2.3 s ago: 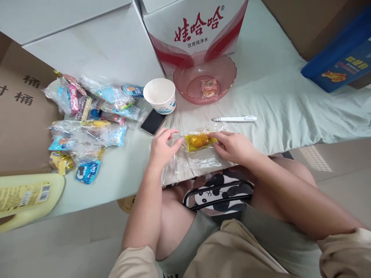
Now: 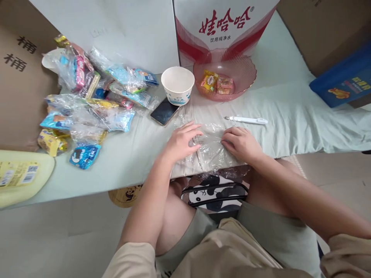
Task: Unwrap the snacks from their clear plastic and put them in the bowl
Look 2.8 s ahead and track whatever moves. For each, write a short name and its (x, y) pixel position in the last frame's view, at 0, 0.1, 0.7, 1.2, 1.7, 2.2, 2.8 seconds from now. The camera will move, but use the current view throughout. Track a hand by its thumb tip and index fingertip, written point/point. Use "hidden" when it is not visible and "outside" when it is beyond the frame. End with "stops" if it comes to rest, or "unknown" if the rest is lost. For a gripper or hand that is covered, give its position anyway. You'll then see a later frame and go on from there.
clear plastic wrap: (209, 148) (209, 148) (215, 149) (209, 155) (199, 136) (199, 131) (201, 131)
left hand: (198, 146)/(203, 138) (195, 146)/(199, 138) (190, 143)/(191, 141) (190, 137)/(188, 130) (171, 110)/(180, 116) (192, 127)/(188, 124) (201, 132)/(201, 129)
right hand: (222, 140)/(220, 140) (225, 140)/(221, 137) (239, 148)/(240, 150) (238, 153)/(240, 153) (200, 131)/(204, 135) (208, 127)/(203, 130) (209, 129)/(204, 133)

